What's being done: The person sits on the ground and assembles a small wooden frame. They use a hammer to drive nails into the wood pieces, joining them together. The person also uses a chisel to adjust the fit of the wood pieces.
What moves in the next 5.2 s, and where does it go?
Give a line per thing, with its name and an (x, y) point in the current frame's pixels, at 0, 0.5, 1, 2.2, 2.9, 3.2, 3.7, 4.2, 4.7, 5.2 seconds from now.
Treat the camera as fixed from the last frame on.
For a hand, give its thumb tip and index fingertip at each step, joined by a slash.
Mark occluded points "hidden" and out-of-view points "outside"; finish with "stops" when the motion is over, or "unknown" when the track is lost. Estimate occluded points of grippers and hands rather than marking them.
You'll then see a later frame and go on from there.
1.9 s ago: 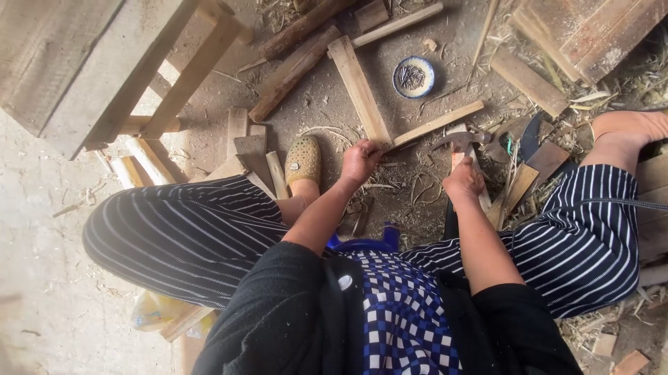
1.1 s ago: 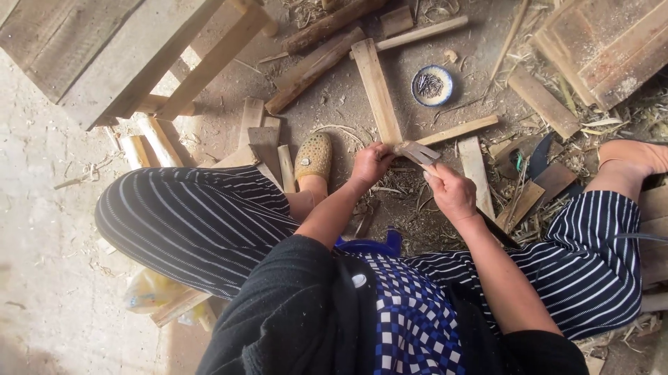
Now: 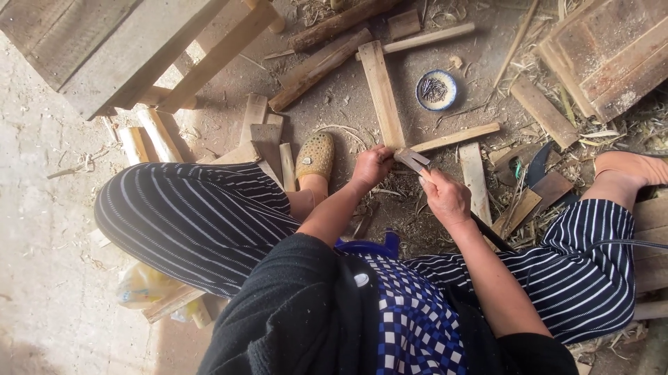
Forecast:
claw hammer: (423, 170) (424, 169) (434, 163) (423, 168) (424, 167) (421, 170) (427, 174) (437, 174) (439, 168) (446, 163)
right hand: (422, 180)/(428, 179) (425, 179)/(429, 175) (433, 174)/(437, 173) (425, 178)/(428, 178) (425, 178)/(428, 176) (421, 178)/(426, 175) (425, 183)/(431, 179) (435, 185)/(438, 183) (439, 177)/(438, 173) (444, 174)/(447, 178)

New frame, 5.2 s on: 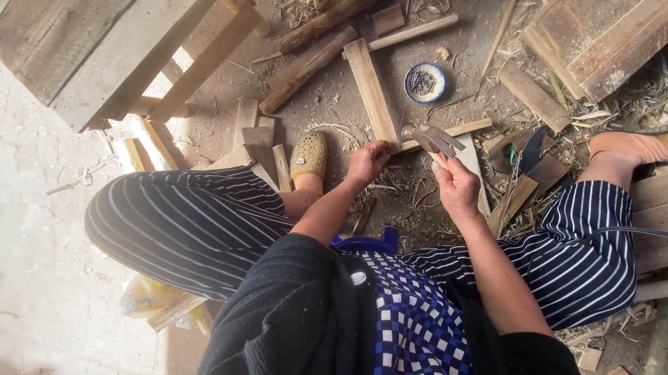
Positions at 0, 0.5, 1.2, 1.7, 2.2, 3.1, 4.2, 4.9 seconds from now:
claw hammer: (437, 152) (426, 159) (425, 157) (424, 158) (419, 156) (417, 138) (425, 139) (429, 164)
left hand: (389, 158)/(390, 150) (390, 156)/(389, 153) (387, 163)/(376, 147) (390, 158)/(386, 149) (388, 158)/(380, 141) (387, 158)/(380, 138) (385, 157)/(386, 131) (386, 159)/(387, 132)
right hand: (436, 163)/(439, 168) (426, 170)/(427, 167) (425, 169)/(426, 163) (423, 169)/(426, 167) (421, 166)/(422, 173) (424, 140)/(424, 155) (432, 144)/(431, 158) (429, 174)/(431, 170)

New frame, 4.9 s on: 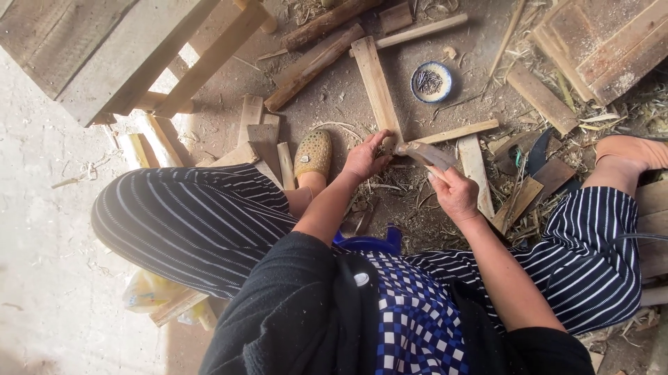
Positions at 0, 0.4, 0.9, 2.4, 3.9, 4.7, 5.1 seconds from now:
claw hammer: (433, 166) (426, 168) (429, 168) (441, 163) (448, 157) (416, 162) (450, 149)
right hand: (432, 176)/(435, 172) (426, 177)/(430, 176) (427, 177)/(434, 177) (438, 174)/(441, 171) (440, 164)/(445, 176) (419, 175)/(425, 174) (447, 158)/(453, 167)

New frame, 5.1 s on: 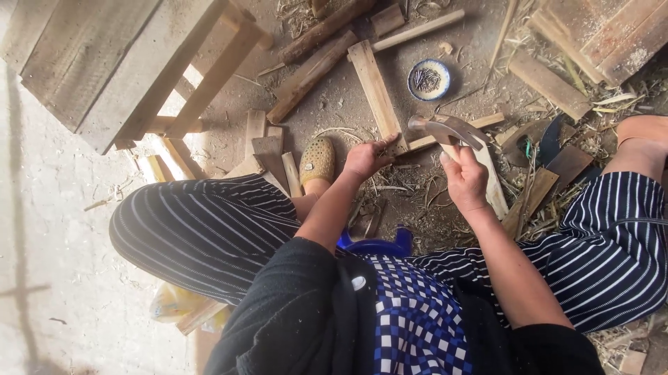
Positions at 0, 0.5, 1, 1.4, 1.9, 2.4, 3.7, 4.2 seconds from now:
claw hammer: (450, 145) (433, 154) (416, 162) (429, 166) (438, 161) (470, 145) (514, 161) (507, 192)
small wooden frame: (377, 94) (377, 92) (376, 93) (376, 92) (377, 93) (381, 96) (431, 52) outside
left hand: (391, 161)/(395, 134) (392, 162)/(394, 138) (394, 161)/(397, 136) (392, 162)/(393, 138) (392, 162)/(395, 137) (396, 162)/(396, 126) (442, 78)/(438, 73) outside
right hand: (447, 154)/(455, 163) (432, 163)/(434, 165) (423, 173)/(429, 173) (424, 169)/(427, 158) (430, 163)/(442, 158) (461, 156)/(466, 157) (494, 168)/(502, 173) (521, 156)/(519, 169)

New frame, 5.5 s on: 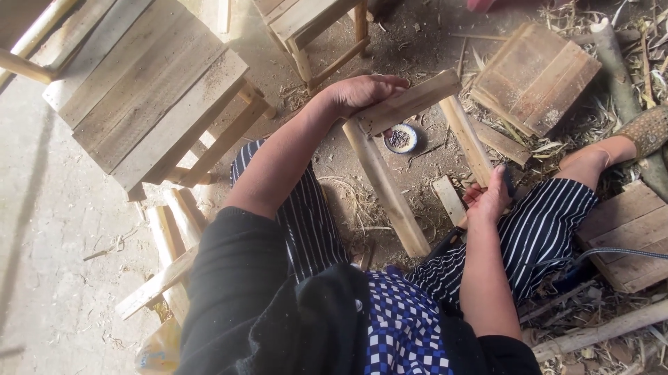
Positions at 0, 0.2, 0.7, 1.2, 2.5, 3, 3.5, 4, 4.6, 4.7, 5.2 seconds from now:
small wooden frame: (407, 102) (411, 100) (411, 94) (415, 91) (433, 154) (421, 171) (430, 176) (414, 178) stops
left hand: (399, 94)/(410, 89) (391, 71)/(411, 74) (395, 83)/(411, 68) (388, 93)/(404, 71) (407, 161)/(417, 152) (372, 173)/(399, 167) (418, 204)/(433, 159) (381, 298)/(411, 254) (389, 293)/(406, 234) (390, 292)/(406, 230) (372, 164)/(347, 148)
right hand: (506, 166)/(494, 174) (503, 163)/(481, 175) (500, 162)/(481, 176) (500, 162)/(483, 170) (492, 155)/(495, 146) (482, 157)/(478, 160) (483, 162)/(486, 144) stops

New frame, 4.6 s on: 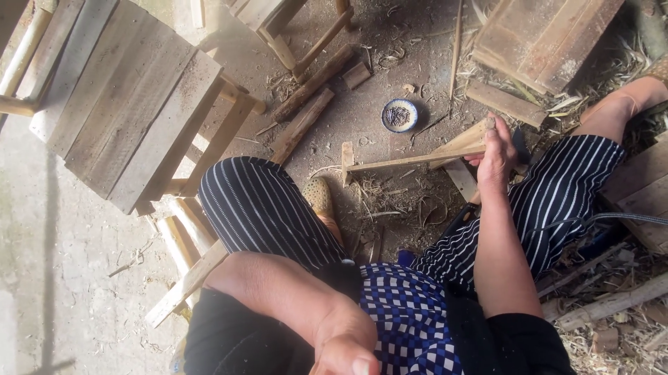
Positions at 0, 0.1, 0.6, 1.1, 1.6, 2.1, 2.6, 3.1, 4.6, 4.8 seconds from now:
small wooden frame: (417, 159) (416, 160) (420, 161) (421, 159) (415, 155) (414, 152) (422, 149) (421, 147) (409, 143) (402, 143)
left hand: (383, 316)/(393, 254) (384, 314)/(391, 250) (364, 156)/(338, 140) (363, 155)/(343, 140) (342, 145)/(340, 136) (344, 139)/(343, 130) (354, 139)/(351, 127) (347, 134)/(348, 123) (329, 127)/(327, 118) (320, 127)/(321, 118)
right hand: (493, 133)/(494, 115) (491, 131)/(492, 113) (494, 132)/(495, 116) (495, 132)/(497, 118) (491, 128)/(494, 108) (489, 127)/(491, 109) (496, 125)/(501, 110) (497, 120)/(503, 107) (490, 124)/(477, 108) (484, 127)/(472, 108)

